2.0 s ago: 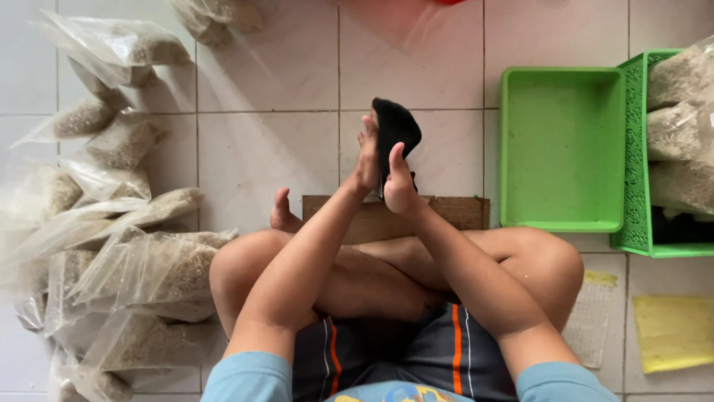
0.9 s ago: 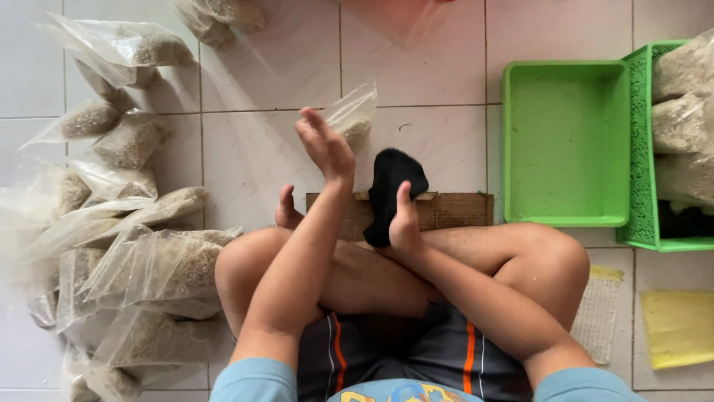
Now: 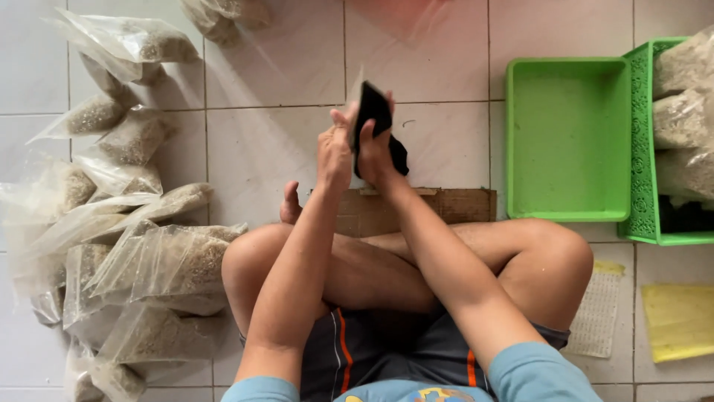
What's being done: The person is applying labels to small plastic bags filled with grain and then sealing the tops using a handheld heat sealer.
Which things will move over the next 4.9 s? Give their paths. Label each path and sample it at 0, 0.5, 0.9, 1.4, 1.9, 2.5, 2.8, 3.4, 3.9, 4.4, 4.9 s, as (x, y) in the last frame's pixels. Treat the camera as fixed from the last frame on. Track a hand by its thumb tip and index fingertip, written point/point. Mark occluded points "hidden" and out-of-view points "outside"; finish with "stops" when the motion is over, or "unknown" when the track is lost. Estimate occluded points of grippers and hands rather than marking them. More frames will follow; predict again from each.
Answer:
black cloth: (376, 118) (391, 165) (420, 172) stops
small zip bag of grain: (354, 106) (362, 124) (389, 157) (392, 151) (396, 148) (380, 145) (380, 149) (385, 147) stops
left hand: (336, 111)/(357, 106) (335, 101)/(360, 107) (374, 119)/(398, 136) (361, 140)/(363, 141) (372, 135)/(370, 135) (370, 131)/(369, 130) (370, 129)/(370, 133) (372, 133)/(370, 131) (367, 133)/(372, 132) (376, 132)/(377, 128) (377, 133)/(382, 129)
right hand: (369, 118)/(393, 94) (406, 125)/(405, 132) (424, 153)/(434, 122) (430, 134)/(432, 130) (412, 152)/(413, 118) (386, 129)/(394, 124) (382, 128)/(391, 125) (389, 131)/(398, 125) (391, 128)/(390, 124) (405, 126)/(403, 125) (397, 129)/(395, 126)

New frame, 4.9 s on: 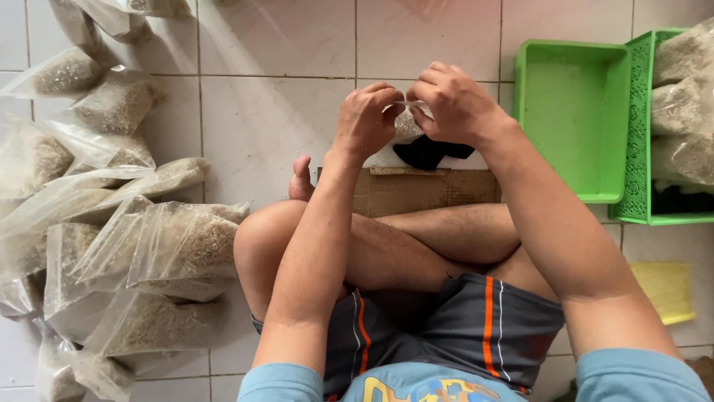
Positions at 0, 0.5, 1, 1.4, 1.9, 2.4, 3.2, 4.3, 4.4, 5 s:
small zip bag of grain: (406, 124) (412, 122) (410, 121) (409, 123) (406, 124) (412, 122) (418, 122) (425, 123) stops
left hand: (394, 108)/(400, 103) (396, 114)/(398, 102) (394, 107)/(398, 109) (393, 111)/(399, 111) (394, 108)/(397, 107) (396, 112)/(398, 106) (403, 110)/(409, 109) (401, 116)/(410, 118) (403, 114)/(410, 118) (413, 113)/(412, 122)
right hand: (415, 105)/(413, 101) (435, 105)/(434, 103) (425, 107)/(423, 105) (419, 106)/(417, 105) (415, 106)/(416, 104) (428, 107)/(428, 105) (436, 113)/(436, 107) (432, 117)/(437, 115) (431, 118)/(435, 117) (439, 117)/(444, 119)

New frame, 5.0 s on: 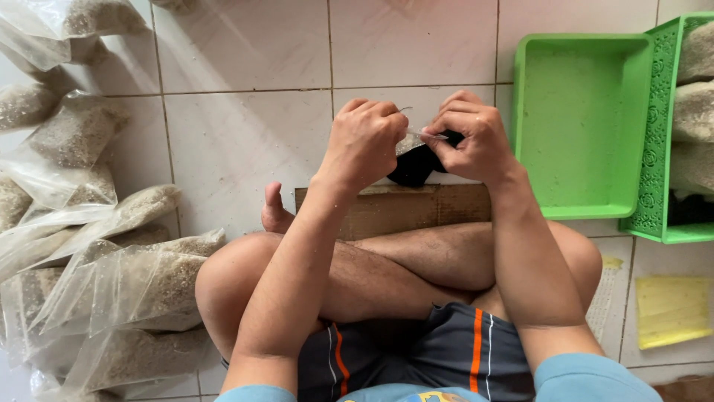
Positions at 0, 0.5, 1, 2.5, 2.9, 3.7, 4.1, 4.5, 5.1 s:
black cloth: (419, 163) (419, 163) (419, 163) (474, 82) (423, 95) (422, 83) (416, 100) (434, 81) (442, 89)
small zip bag of grain: (409, 142) (409, 143) (400, 143) (401, 122) (385, 145) (385, 131) (389, 130) (392, 128) (399, 105)
left hand: (393, 129)/(392, 141) (398, 129)/(397, 137) (385, 125)/(383, 137) (401, 128)/(384, 93) (403, 125)/(391, 100) (385, 149)/(372, 75) (371, 141)/(344, 73) (370, 141)/(334, 73) (402, 130)/(384, 68)
right hand: (424, 132)/(429, 135) (418, 131)/(419, 131) (412, 130)/(416, 129) (480, 95)/(490, 85) (427, 131)/(422, 119) (409, 139)/(398, 131) (405, 151)/(386, 137) (424, 119)/(412, 103) (468, 93)/(467, 65)

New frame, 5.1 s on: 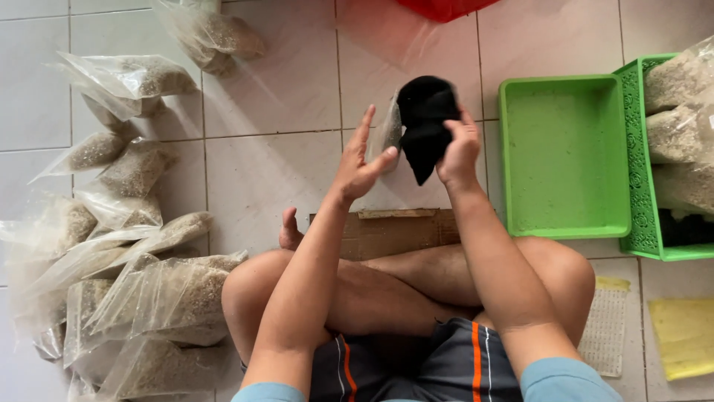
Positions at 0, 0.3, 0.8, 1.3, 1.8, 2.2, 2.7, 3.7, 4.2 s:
black cloth: (426, 123) (407, 140) (394, 147) (397, 149) (408, 163) (410, 165) (428, 141) (390, 196) (408, 171)
small zip bag of grain: (389, 134) (385, 140) (381, 137) (381, 146) (377, 160) (376, 157) (383, 122) (351, 129) (359, 130)
left hand: (393, 154)/(376, 107) (374, 134)/(386, 108) (360, 126)/(390, 110) (347, 117)/(400, 124) (332, 106)/(386, 124) (329, 98)/(371, 103) (416, 162)/(393, 124) (397, 155)/(341, 121) (400, 157)/(342, 127)
right hand: (449, 126)/(446, 104) (425, 135)/(417, 120) (402, 148)/(398, 137) (404, 137)/(395, 142) (417, 122)/(408, 153) (419, 121)/(412, 142) (450, 109)/(413, 137) (399, 140)/(389, 156) (408, 142)/(407, 144)

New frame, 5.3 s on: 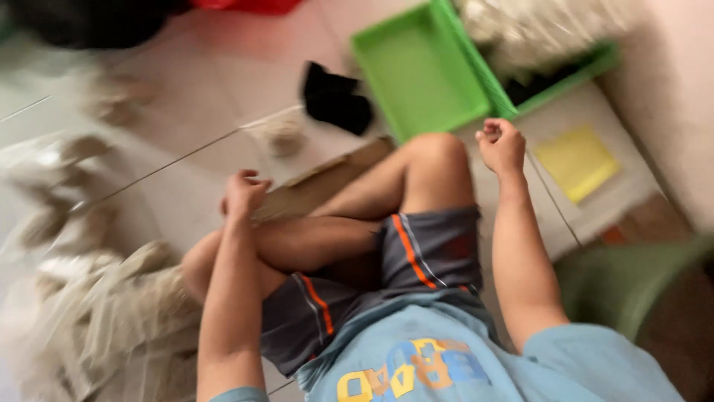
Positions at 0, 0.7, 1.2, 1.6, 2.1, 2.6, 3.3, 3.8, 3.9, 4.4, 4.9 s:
sheet of white labels with yellow edge: (486, 190) (488, 184) (494, 179) (503, 97) (408, 192) (379, 197) (379, 225) (380, 223) (381, 225) (389, 213) (387, 213)
left hand: (269, 181)/(255, 175) (277, 184)/(258, 181) (290, 207)/(269, 216) (330, 203)/(320, 165) (366, 195)/(370, 178) (375, 213)/(378, 190) (377, 211)/(382, 210) (377, 219)/(379, 217) (377, 218)/(380, 217) (378, 221)/(386, 215) (383, 224)/(390, 216)
right hand: (476, 135)/(483, 125) (502, 149)/(508, 135) (515, 137)/(517, 137) (533, 100)/(539, 96) (433, 145)/(438, 129) (397, 193)/(392, 178) (390, 211)/(385, 197) (389, 217)/(385, 204) (388, 217)/(384, 205) (396, 219)/(390, 206) (395, 227)/(390, 209)

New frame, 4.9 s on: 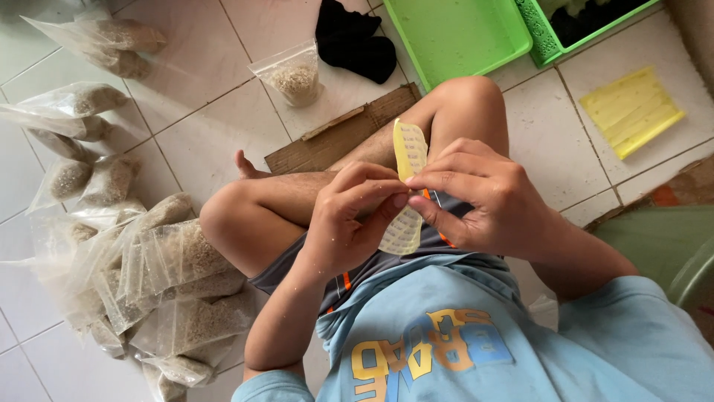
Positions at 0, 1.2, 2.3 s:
sheet of white labels with yellow edge: (407, 186) (419, 185) (360, 172)
left hand: (403, 200)/(410, 193) (409, 204)/(412, 197) (345, 178)/(346, 173)
right hand: (416, 204)/(410, 185) (426, 193)/(427, 189) (487, 109)/(489, 113)

